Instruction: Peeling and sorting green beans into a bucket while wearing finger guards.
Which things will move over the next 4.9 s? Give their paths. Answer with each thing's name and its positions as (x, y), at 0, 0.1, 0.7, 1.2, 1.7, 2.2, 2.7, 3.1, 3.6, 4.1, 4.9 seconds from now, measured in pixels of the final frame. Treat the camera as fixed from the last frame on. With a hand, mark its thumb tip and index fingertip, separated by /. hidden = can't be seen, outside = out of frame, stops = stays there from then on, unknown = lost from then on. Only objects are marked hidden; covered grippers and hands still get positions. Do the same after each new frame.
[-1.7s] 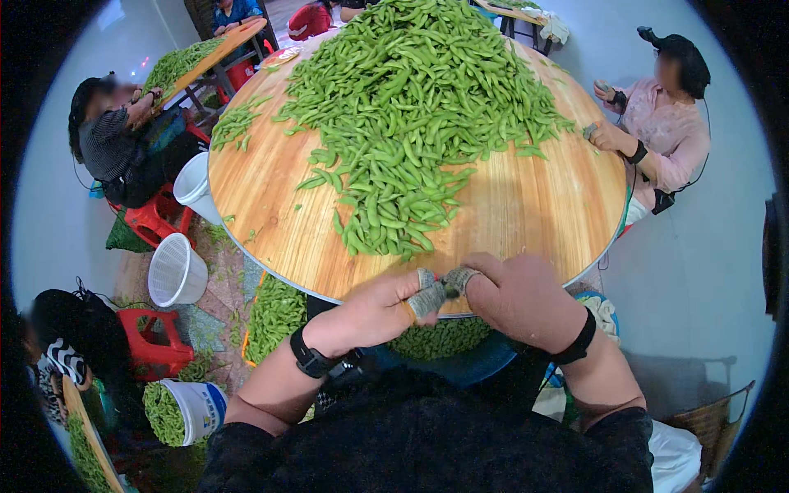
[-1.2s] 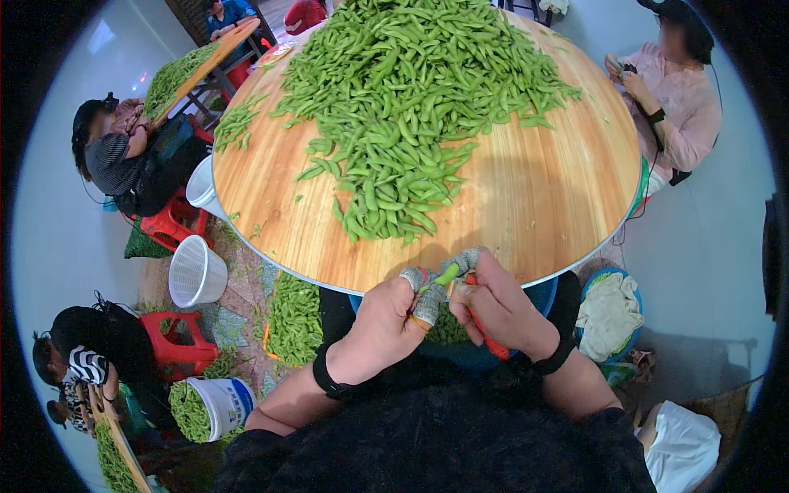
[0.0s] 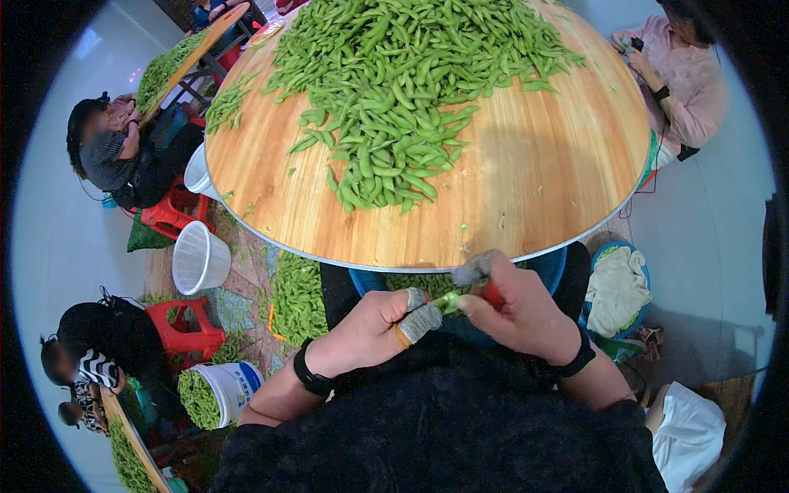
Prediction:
small red-handled peeling knife: (493, 296) (475, 305) (478, 314) (475, 309) (490, 335) (507, 334) (491, 304) (499, 302) (507, 299) (500, 310) (503, 293)
green bean pod: (446, 302) (448, 314) (444, 328) (444, 324) (460, 346) (465, 321) (468, 317) (471, 313) (474, 310) (468, 305) (468, 285)
left hand: (438, 323)/(435, 316) (437, 336)/(435, 327) (428, 344)/(452, 333) (397, 330)/(417, 320) (438, 345)/(456, 345) (419, 327)/(420, 317) (462, 326)/(481, 289) (455, 302)/(479, 289) (456, 332)/(471, 318) (452, 316)/(451, 301) (451, 315)/(453, 303)
right hand: (464, 305)/(475, 283) (459, 315)/(471, 296) (457, 329)/(460, 308) (453, 320)/(443, 306) (458, 332)/(435, 305) (475, 319)/(457, 303) (469, 320)/(475, 286) (466, 328)/(478, 305) (492, 309)/(483, 283) (485, 316)/(480, 287) (471, 301)/(469, 268)

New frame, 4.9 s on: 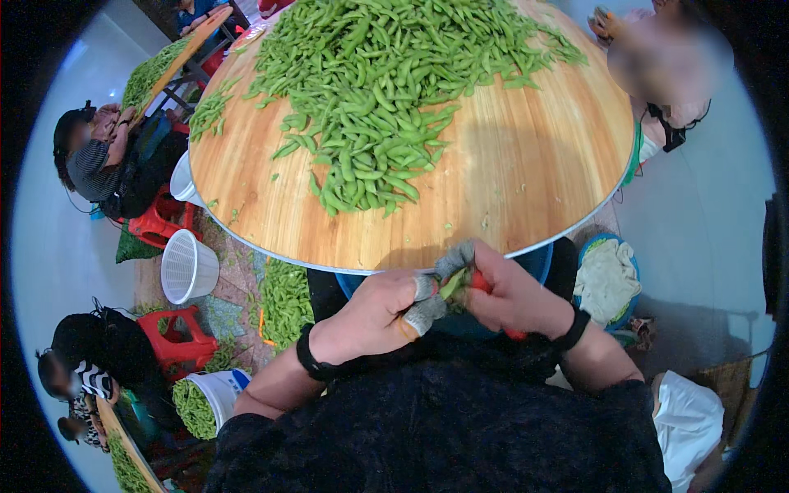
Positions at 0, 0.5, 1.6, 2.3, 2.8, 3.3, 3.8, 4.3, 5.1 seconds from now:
small red-handled peeling knife: (487, 292) hidden (475, 239) (477, 316) (459, 336) hidden hidden hidden (462, 248)
green bean pod: hidden hidden (423, 238) (438, 274) (417, 289) (421, 307) hidden hidden hidden
left hand: (437, 316)/(438, 304) (263, 325)/(252, 318) (416, 266)/(427, 263) (417, 301)/(419, 301) (412, 301)/(419, 288) (419, 326)/(405, 322) (273, 318)/(262, 315) (308, 314)/(305, 306) (405, 267)/(416, 266)
right hand: (456, 301)/(453, 268) (425, 191)/(425, 178) (465, 238)/(451, 227) (450, 285)/(434, 275) (431, 294)/(423, 296) (432, 316)/(439, 301) (455, 230)/(454, 220) (453, 270)/(448, 254) (431, 251)/(433, 225)

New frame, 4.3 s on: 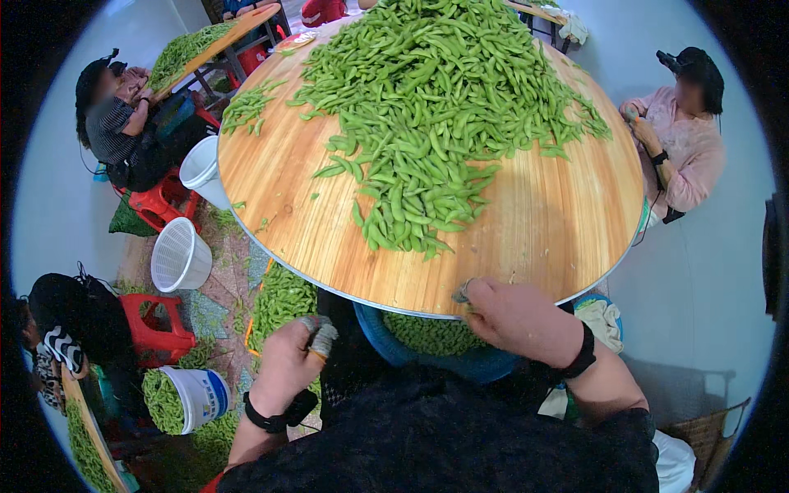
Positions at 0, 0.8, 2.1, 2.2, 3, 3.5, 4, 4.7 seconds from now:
small red-handled peeling knife: hidden (500, 300) (480, 379) (479, 374) hidden hidden hidden hidden
green bean pod: hidden (456, 287) (454, 320) (455, 323) (439, 367) (441, 358) hidden hidden
left hand: (328, 338)/(325, 329) (445, 310)/(454, 310) (436, 328)/(440, 331) (446, 334)/(452, 332) (428, 368)/(427, 375) (430, 351)/(430, 364) (285, 329)/(271, 332) (446, 296)/(462, 287)
right hand: (480, 317)/(478, 302) (473, 300)/(478, 276) (462, 335)/(454, 334) (460, 339)/(459, 339) (448, 363)/(462, 353) (457, 317)/(463, 309) (459, 281)/(463, 269) (469, 310)/(464, 291)

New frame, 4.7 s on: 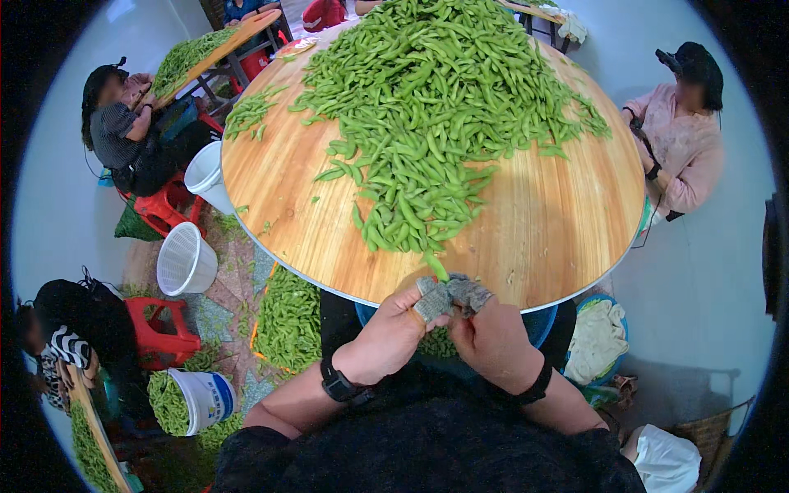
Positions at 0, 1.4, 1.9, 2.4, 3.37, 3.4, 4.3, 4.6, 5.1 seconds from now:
small red-handled peeling knife: hidden (480, 376) (473, 343) hidden hidden hidden (477, 317) (480, 324) (493, 339)
green bean pod: (436, 267) (458, 324) (452, 346) (449, 342) (330, 307) (320, 308) hidden hidden hidden
green bean pod: hidden hidden hidden hidden hidden hidden (458, 310) (462, 317) (460, 329)
left hand: (441, 297)/(458, 288) (450, 345)/(445, 334) (444, 369)/(447, 354) (441, 347)/(452, 338) (328, 331)/(324, 307) (313, 331)/(305, 306) (450, 328)/(450, 319) (455, 334)/(460, 318) (450, 319)/(460, 329)
right hand: (464, 311)/(460, 292) (465, 336)/(456, 331) (457, 351)/(473, 332) (457, 359)/(464, 346) (449, 251)/(448, 236) (451, 250)/(449, 236) (471, 325)/(478, 305) (471, 334)/(476, 314) (468, 338)/(465, 326)

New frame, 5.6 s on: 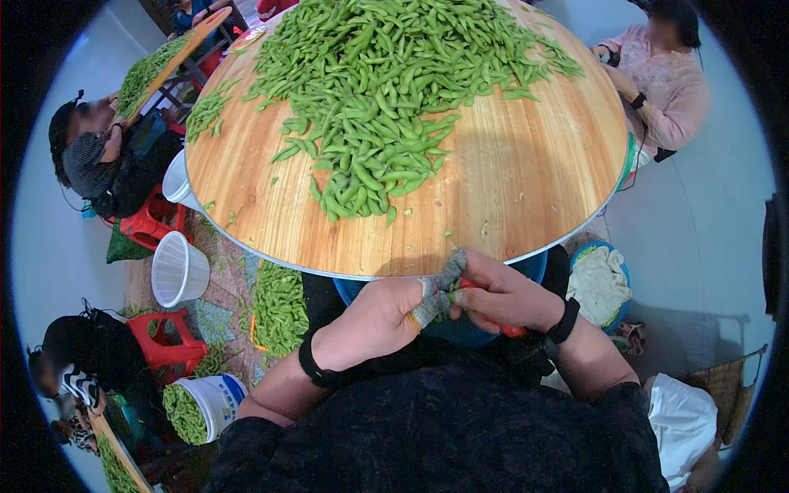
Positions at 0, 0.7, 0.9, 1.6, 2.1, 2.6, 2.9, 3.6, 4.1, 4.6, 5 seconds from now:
small red-handled peeling knife: (488, 313) hidden hidden (476, 303) (491, 339) (455, 338) (461, 305) hidden hidden (463, 269) (453, 270)
green bean pod: hidden hidden hidden (431, 254) (435, 292) (426, 278) (423, 293) (343, 309) hidden hidden hidden
left hand: (437, 306)/(450, 307) (271, 322)/(259, 317) (303, 314)/(297, 304) (430, 282)/(433, 276) (425, 323)/(424, 326) (423, 309)/(413, 296) (419, 306)/(422, 305) (331, 325)/(333, 321) (322, 319)/(321, 306) (417, 278)/(433, 264) (409, 294)/(410, 282)
right hand: (459, 300)/(452, 290) (436, 183)/(435, 171) (428, 180)/(420, 164) (452, 279)/(442, 269) (447, 302)/(437, 299) (434, 291)/(425, 295) (443, 301)/(457, 288) (469, 281)/(468, 264) (434, 161)/(429, 142) (437, 272)/(430, 246) (443, 282)/(437, 268)

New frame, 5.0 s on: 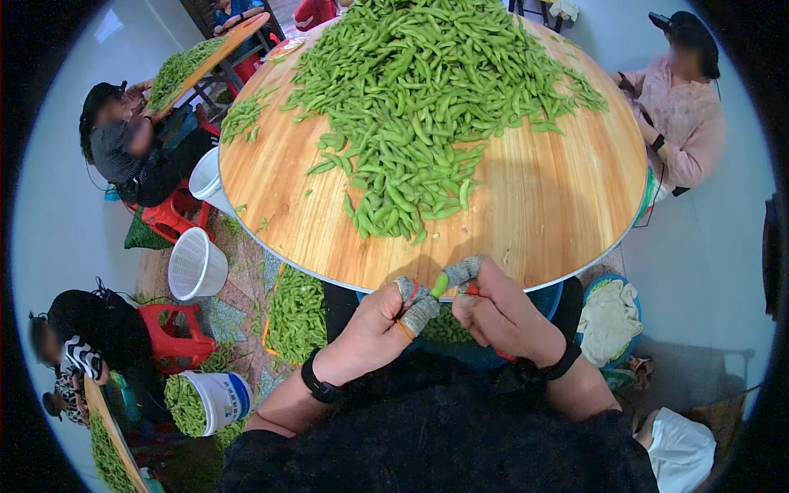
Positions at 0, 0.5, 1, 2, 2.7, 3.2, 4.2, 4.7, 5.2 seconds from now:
small red-handled peeling knife: (475, 293) (474, 327) (472, 359) hidden (494, 255) (492, 330) (491, 352) (474, 363) hidden
green bean pod: (439, 286) (447, 303) (446, 307) (371, 322) hidden hidden hidden hidden hidden
green bean pod: hidden hidden hidden hidden hidden (448, 290) (459, 302) (449, 300) (445, 315)
left hand: (431, 312)/(433, 302) (433, 326)/(434, 319) (438, 328)/(438, 313) (365, 334)/(354, 342) (415, 305)/(427, 319) (438, 307)/(455, 306) (449, 333)/(447, 331) (439, 314)/(439, 311) (442, 319)/(448, 315)
right hand: (464, 304)/(460, 290) (456, 312)/(456, 301) (453, 315)/(446, 314) (472, 336)/(476, 326) (477, 258)/(469, 227) (490, 301)/(481, 272) (467, 315)/(459, 306) (453, 315)/(448, 311) (455, 323)/(463, 308)

